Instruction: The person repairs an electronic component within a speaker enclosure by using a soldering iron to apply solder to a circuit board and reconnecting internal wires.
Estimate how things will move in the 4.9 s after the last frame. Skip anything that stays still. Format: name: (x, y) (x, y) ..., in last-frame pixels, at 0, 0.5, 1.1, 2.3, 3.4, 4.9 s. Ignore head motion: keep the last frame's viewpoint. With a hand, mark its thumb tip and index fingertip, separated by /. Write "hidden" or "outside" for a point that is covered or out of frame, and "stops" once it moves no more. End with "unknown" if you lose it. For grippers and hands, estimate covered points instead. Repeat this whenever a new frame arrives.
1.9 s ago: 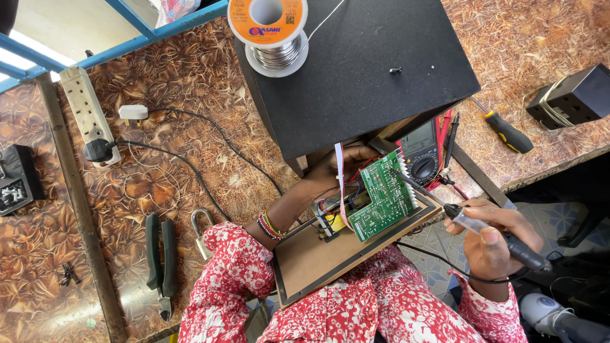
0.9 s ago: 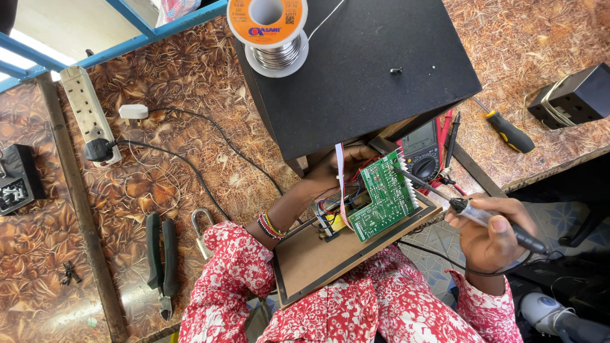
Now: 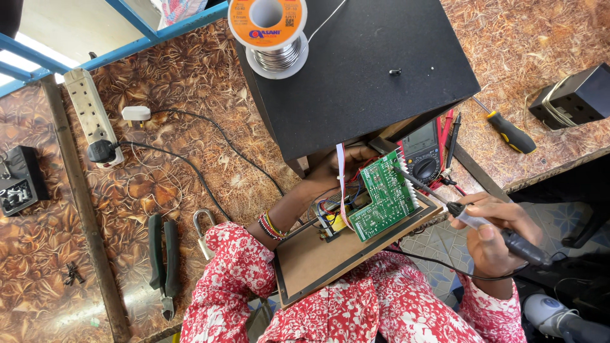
soldering iron: (471, 219) (474, 203) (467, 190) (490, 212) (470, 201) (512, 177)
right hand: (483, 229)/(474, 212) (495, 206)/(477, 193) (486, 190)/(466, 182) (511, 213)/(495, 200) (492, 204)/(469, 195) (530, 175)/(511, 169)

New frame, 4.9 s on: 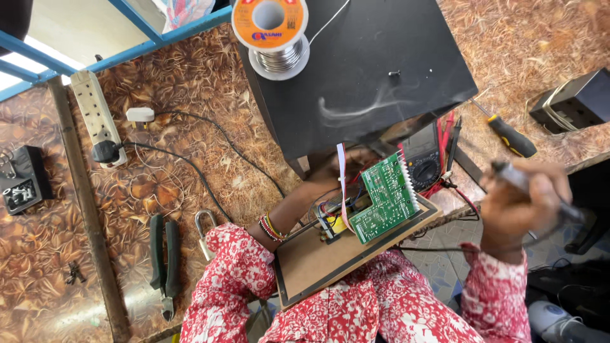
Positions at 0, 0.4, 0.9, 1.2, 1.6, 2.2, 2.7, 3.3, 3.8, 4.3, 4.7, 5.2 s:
soldering iron: (515, 176) (479, 213) (474, 207) (472, 201) (475, 208) (474, 210) (475, 210) (474, 207) (485, 209) (521, 184) (493, 144) (497, 198)
left hand: (361, 164)/(371, 164) (367, 161)/(383, 158) (369, 166)/(383, 160) (368, 163)/(381, 160) (363, 165)/(380, 161) (365, 161)/(381, 160) (370, 167)/(381, 160) (369, 165)/(382, 159) (369, 165)/(383, 158) (366, 167)/(380, 161) (365, 173)/(379, 163) (357, 168)/(381, 155)
right hand: (533, 174)/(513, 168) (500, 217)/(482, 205) (495, 211)/(477, 200) (496, 204)/(472, 196) (497, 212)/(477, 200) (495, 216)/(477, 201) (497, 216)/(477, 203) (496, 211)/(476, 201) (510, 215)/(488, 203) (530, 199)/(531, 174) (503, 144)/(495, 129) (525, 203)/(509, 194)

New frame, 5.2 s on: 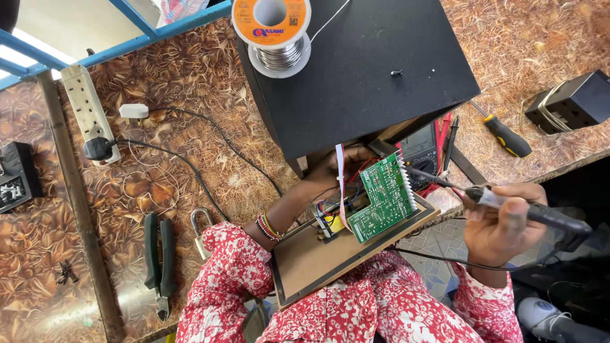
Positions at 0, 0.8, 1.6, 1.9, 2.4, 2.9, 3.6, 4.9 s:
soldering iron: (493, 199) (483, 197) (483, 182) (483, 182) (488, 195) (481, 204) (485, 208) (477, 208)
left hand: (354, 169)/(378, 156) (365, 162)/(379, 159) (368, 165)/(381, 159) (365, 161)/(381, 159) (367, 164)/(381, 160) (365, 160)/(381, 159) (366, 161)/(382, 160) (359, 151)/(382, 161)
right hand: (520, 204)/(504, 195) (504, 197)/(495, 194) (503, 172)/(485, 180) (506, 171)/(485, 178) (511, 191)/(501, 191) (499, 204)/(503, 197) (503, 208)/(507, 204) (494, 209)/(499, 203)

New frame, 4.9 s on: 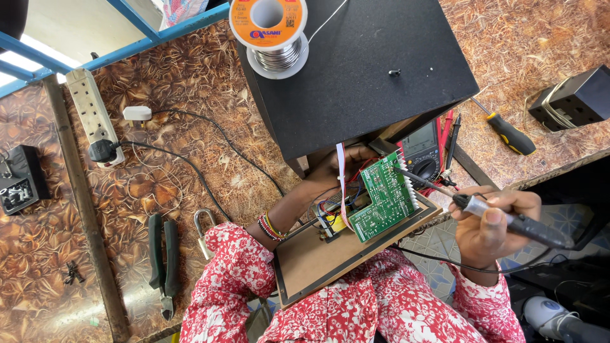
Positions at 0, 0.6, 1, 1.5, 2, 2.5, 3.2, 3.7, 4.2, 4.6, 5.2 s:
soldering iron: (478, 208) (479, 194) (518, 215) (500, 170) (486, 217) (470, 220) (472, 219) (471, 214) (482, 210) (472, 211) (470, 211)
left hand: (359, 152)/(382, 161) (367, 164)/(381, 160) (367, 166)/(379, 160) (360, 175)/(379, 162) (358, 176)/(380, 159) (368, 168)/(381, 161) (361, 160)/(381, 159) (366, 163)/(380, 161) stops
right hand: (494, 208)/(499, 202) (497, 191)/(483, 189) (529, 232)/(534, 211) (510, 177)/(503, 158) (503, 218)/(508, 211) (481, 225)/(492, 218) (486, 221)/(493, 216) (486, 216)/(490, 209) (496, 210)/(495, 206) (487, 212)/(489, 205) (484, 213)/(488, 206)

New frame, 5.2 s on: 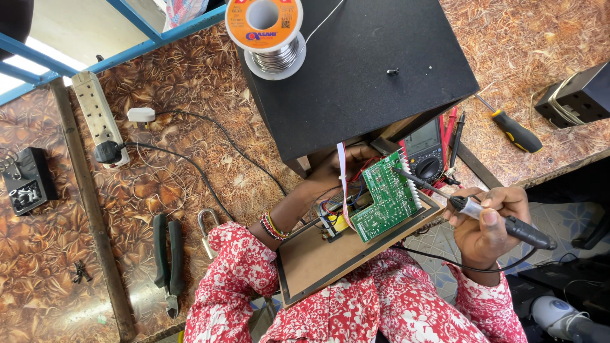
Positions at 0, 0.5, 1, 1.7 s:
soldering iron: (473, 209) (482, 205) (485, 209) (529, 176)
left hand: (368, 162)/(382, 160) (368, 160)/(382, 161) (366, 161)/(382, 159) (353, 148)/(376, 157)
right hand: (486, 211)/(491, 204) (497, 206)/(490, 202) (499, 211)/(498, 205) (526, 176)/(528, 169)

